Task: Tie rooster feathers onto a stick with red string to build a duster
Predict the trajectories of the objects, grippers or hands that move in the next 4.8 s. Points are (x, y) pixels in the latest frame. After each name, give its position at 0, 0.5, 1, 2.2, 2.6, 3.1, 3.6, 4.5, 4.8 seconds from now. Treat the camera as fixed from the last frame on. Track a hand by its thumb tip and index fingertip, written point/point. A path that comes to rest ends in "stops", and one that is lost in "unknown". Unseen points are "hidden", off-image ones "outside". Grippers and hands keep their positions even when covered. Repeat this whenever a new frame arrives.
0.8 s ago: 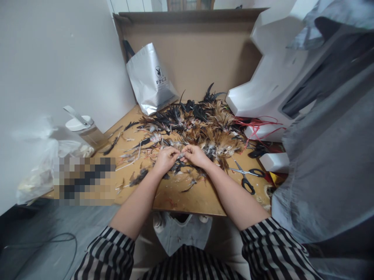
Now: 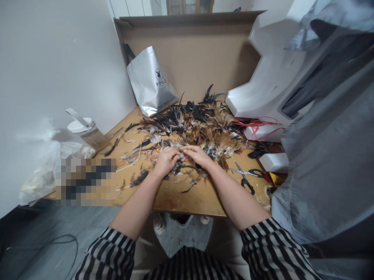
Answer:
right hand: (183, 151)/(179, 150) (182, 155)/(180, 156) (182, 155)/(180, 155) (182, 156)/(180, 158) (182, 155)/(179, 156) (178, 158)/(179, 157) (181, 154)/(179, 153) (180, 156)/(180, 157) (181, 155)/(180, 153)

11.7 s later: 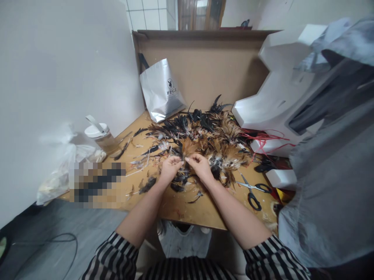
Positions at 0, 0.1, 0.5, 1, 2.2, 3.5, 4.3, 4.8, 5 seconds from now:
bunch of brown rooster feathers: (187, 151) (189, 151) (185, 152) (186, 152) (207, 145) (231, 155) (226, 152) stops
left hand: (185, 162)/(181, 161) (187, 164)/(182, 162) (189, 164)/(186, 167) (188, 166)/(186, 167) (182, 159)/(183, 160) (193, 188)/(198, 179) (151, 138)/(154, 136) (132, 139)/(132, 139) (130, 137)/(130, 138)
right hand: (187, 159)/(189, 161) (186, 159)/(189, 162) (189, 160)/(191, 163) (187, 162)/(191, 163) (206, 150)/(209, 156) (236, 164)/(235, 160) (227, 179)/(224, 176) (224, 182)/(221, 178) (224, 181)/(220, 176)

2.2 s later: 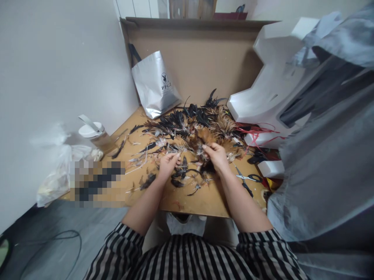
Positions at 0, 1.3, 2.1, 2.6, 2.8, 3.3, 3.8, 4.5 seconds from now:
bunch of brown rooster feathers: (203, 141) (227, 149) (221, 146) stops
thin wooden stick: (116, 141) (116, 141) (116, 141) (116, 141) (120, 137) (132, 116) (162, 94) (190, 139)
left hand: (180, 155)/(181, 156) (192, 182)/(196, 174) (148, 136)/(151, 133) (129, 137)/(128, 137) (126, 135)/(126, 136) (134, 117)/(134, 117) (166, 105)/(171, 102) (203, 170)/(208, 168)
right hand: (203, 146)/(206, 152) (231, 158)/(229, 154) (223, 172)/(219, 170) (220, 175)/(217, 171) (220, 174)/(217, 170) (219, 173)/(215, 169) (219, 174)/(215, 170) (209, 180)/(207, 182)

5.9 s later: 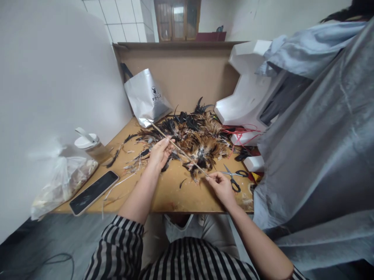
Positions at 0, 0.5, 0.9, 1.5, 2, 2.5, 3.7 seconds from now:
thin wooden stick: (178, 149) (175, 149) (175, 149) (175, 151) (188, 168) (174, 184) (174, 175)
red string: (241, 134) (241, 134) (241, 134) (241, 134) (241, 134) (241, 134) (199, 157)
left hand: (169, 140)/(170, 138) (162, 142)/(161, 140) (162, 145)/(161, 143) (165, 149)/(166, 145) (164, 155)/(165, 149) (181, 160)/(185, 158) (179, 160)/(180, 161)
right hand: (207, 178)/(209, 178) (209, 168)/(208, 165) (207, 163)/(206, 162) (209, 159)/(210, 160) (217, 157)/(218, 160) (192, 144)/(193, 147) (173, 203)/(174, 209)

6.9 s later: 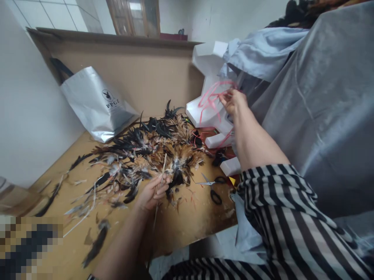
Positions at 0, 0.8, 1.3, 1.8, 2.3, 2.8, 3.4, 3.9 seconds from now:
thin wooden stick: (160, 191) (158, 194) (157, 197) (170, 219) outside outside outside hidden
red string: hidden (220, 142) (209, 147) (190, 197) (160, 246) outside (209, 270) hidden
left hand: (164, 177)/(165, 178) (161, 176)/(162, 177) (161, 176)/(162, 177) (172, 199)/(172, 204) (70, 211)/(58, 218) (85, 229)/(86, 232) (115, 233)/(110, 244) unknown

